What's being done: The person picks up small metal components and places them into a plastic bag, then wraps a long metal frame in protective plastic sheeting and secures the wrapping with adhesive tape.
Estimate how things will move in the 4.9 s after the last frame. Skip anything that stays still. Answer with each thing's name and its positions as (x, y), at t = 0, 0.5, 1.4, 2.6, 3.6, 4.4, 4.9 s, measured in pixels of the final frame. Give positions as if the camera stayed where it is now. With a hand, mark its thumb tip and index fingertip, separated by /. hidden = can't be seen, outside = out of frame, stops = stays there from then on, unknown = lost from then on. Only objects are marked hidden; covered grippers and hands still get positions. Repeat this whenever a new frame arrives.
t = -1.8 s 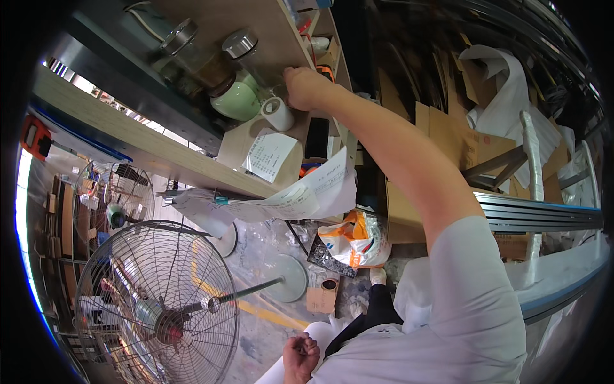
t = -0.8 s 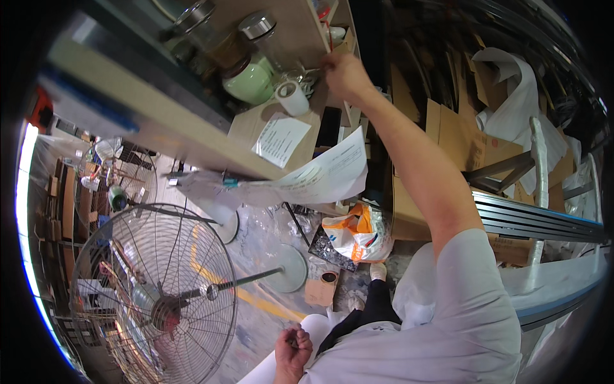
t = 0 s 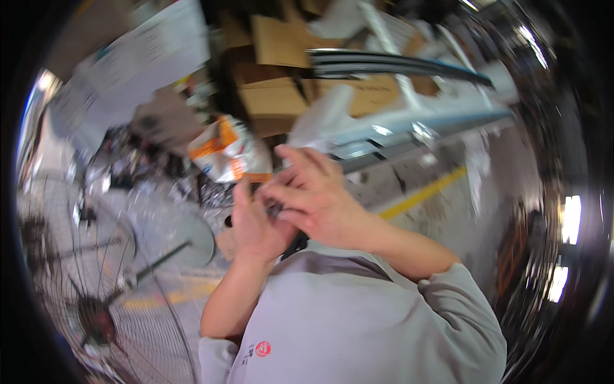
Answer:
clear plastic zip bag: (424, 133) (424, 133) (424, 140) (411, 153) (402, 171) (405, 187) (400, 189)
handful of small metal parts: (274, 208) (374, 209) hidden hidden (429, 161) hidden hidden
left hand: (242, 179)/(294, 168) (366, 176)/(387, 182) (421, 148)/(419, 150) (409, 155)/(408, 158) (394, 174)/(398, 175) (394, 186)/(397, 187) (396, 192)/(400, 192)
right hand: (291, 213)/(272, 192) (380, 216)/(379, 207) (434, 150)/(433, 159) (434, 147)/(428, 151) (423, 163)/(418, 156) (421, 176)/(412, 169) (423, 179)/(414, 165)

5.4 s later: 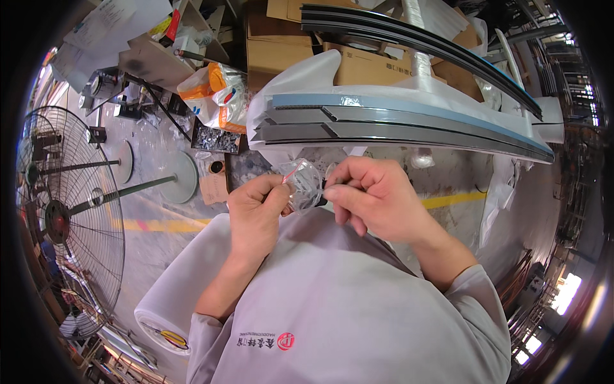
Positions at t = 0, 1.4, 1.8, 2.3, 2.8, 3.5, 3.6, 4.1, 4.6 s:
clear plastic zip bag: (304, 184) (243, 195) (235, 207) (235, 205) (248, 218) (263, 211) (263, 218) (239, 233) (307, 129)
round tin of black screws: (217, 167) (217, 167) (217, 167) (217, 167) (217, 167) (216, 168) (218, 176) (304, 213) (376, 201)
left hand: (284, 186)/(291, 189) (229, 208)/(234, 209) (228, 223)/(231, 228) (236, 218)/(238, 224) (250, 221)/(251, 227) (264, 216)/(267, 220) (262, 225)/(265, 230) (237, 247)/(234, 255) (284, 125)/(269, 136)
right hand: (333, 194)/(328, 188) (247, 193)/(242, 182) (237, 199)/(232, 196) (231, 203)/(228, 198) (227, 185)/(228, 179) (223, 167)/(226, 168) (225, 175)/(229, 175) (320, 213)/(324, 214) (392, 209)/(393, 213)

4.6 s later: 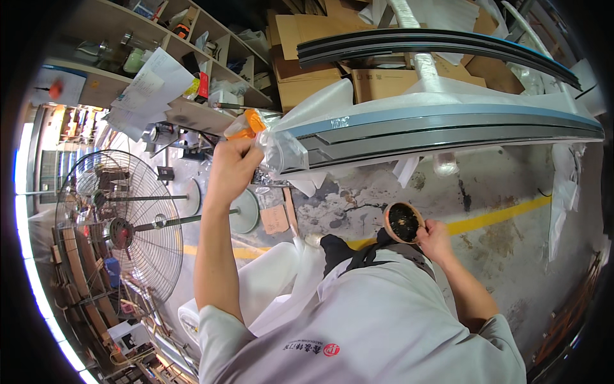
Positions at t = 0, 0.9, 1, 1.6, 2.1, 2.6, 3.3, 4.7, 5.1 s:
clear plastic zip bag: (283, 152) (322, 135) stops
round tin of black screws: (404, 223) (431, 162) (438, 136) (427, 115) stops
left hand: (258, 151)/(249, 161) (358, 179)/(352, 186) (376, 189)/(371, 196) (418, 162)/(421, 172) (425, 150)/(425, 160) (403, 136)/(404, 149) (406, 120)/(409, 133) (363, 118)/(405, 115) (360, 120)/(402, 114)
right hand: (421, 230)/(425, 235) (458, 169)/(462, 179) (464, 142)/(469, 151) (441, 129)/(433, 120) (443, 127)/(429, 118) (440, 121)/(433, 116) (446, 97)/(447, 101) (398, 144)/(383, 154) (415, 144)/(398, 154)

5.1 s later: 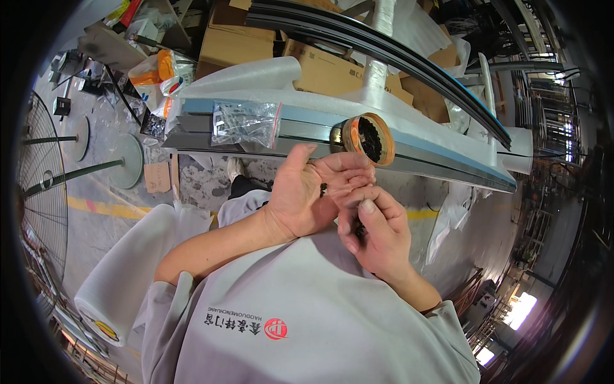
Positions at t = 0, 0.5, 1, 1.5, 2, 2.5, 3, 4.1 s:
handful of small black screws: (358, 228) (326, 196) (324, 201) (364, 228) (356, 224) (346, 223) (341, 225) (351, 215)
left hand: (309, 138)/(364, 159) (305, 139)/(374, 158) (305, 143)/(374, 162) (306, 141)/(367, 158) (303, 141)/(363, 159) (302, 142)/(360, 161) (306, 148)/(359, 172) (308, 137)/(362, 157)
right hand: (369, 199)/(348, 201) (348, 216)/(336, 200) (339, 238)/(330, 208) (373, 220)/(348, 195) (361, 224)/(340, 195) (349, 224)/(328, 200) (342, 216)/(318, 204) (358, 225)/(342, 184)

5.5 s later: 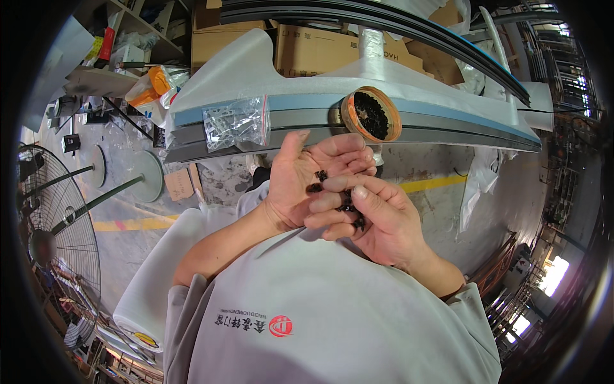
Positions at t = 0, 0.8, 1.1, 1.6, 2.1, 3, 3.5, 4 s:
handful of small black screws: (347, 203) (349, 197) (351, 195) (351, 196) (348, 197) (348, 195) (344, 194) (332, 179)
left hand: (302, 126)/(360, 140) (304, 120)/(365, 133) (306, 121)/(367, 135) (305, 126)/(364, 141) (305, 127)/(363, 142) (309, 124)/(369, 140) (311, 123)/(369, 143) (315, 124)/(372, 143)
right hand: (361, 193)/(330, 183) (356, 201)/(331, 178) (353, 210)/(332, 178) (355, 204)/(331, 187) (349, 208)/(330, 184) (352, 206)/(332, 181) (358, 195)/(327, 182) (372, 204)/(340, 166)

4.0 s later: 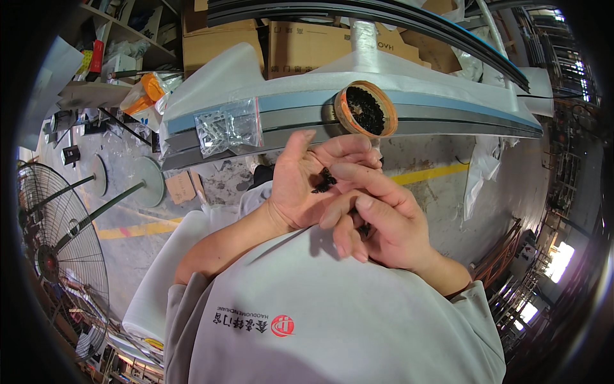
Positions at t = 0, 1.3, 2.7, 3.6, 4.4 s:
handful of small black screws: (325, 180) (350, 207) (348, 207) (331, 195) (355, 214)
left hand: (306, 125)/(366, 141) (308, 121)/(368, 133) (308, 124)/(368, 134) (321, 132)/(380, 155) (313, 124)/(371, 140)
right hand: (366, 206)/(332, 168) (364, 206)/(326, 168) (369, 194)/(332, 175) (370, 191)/(325, 176) (369, 223)/(340, 159)

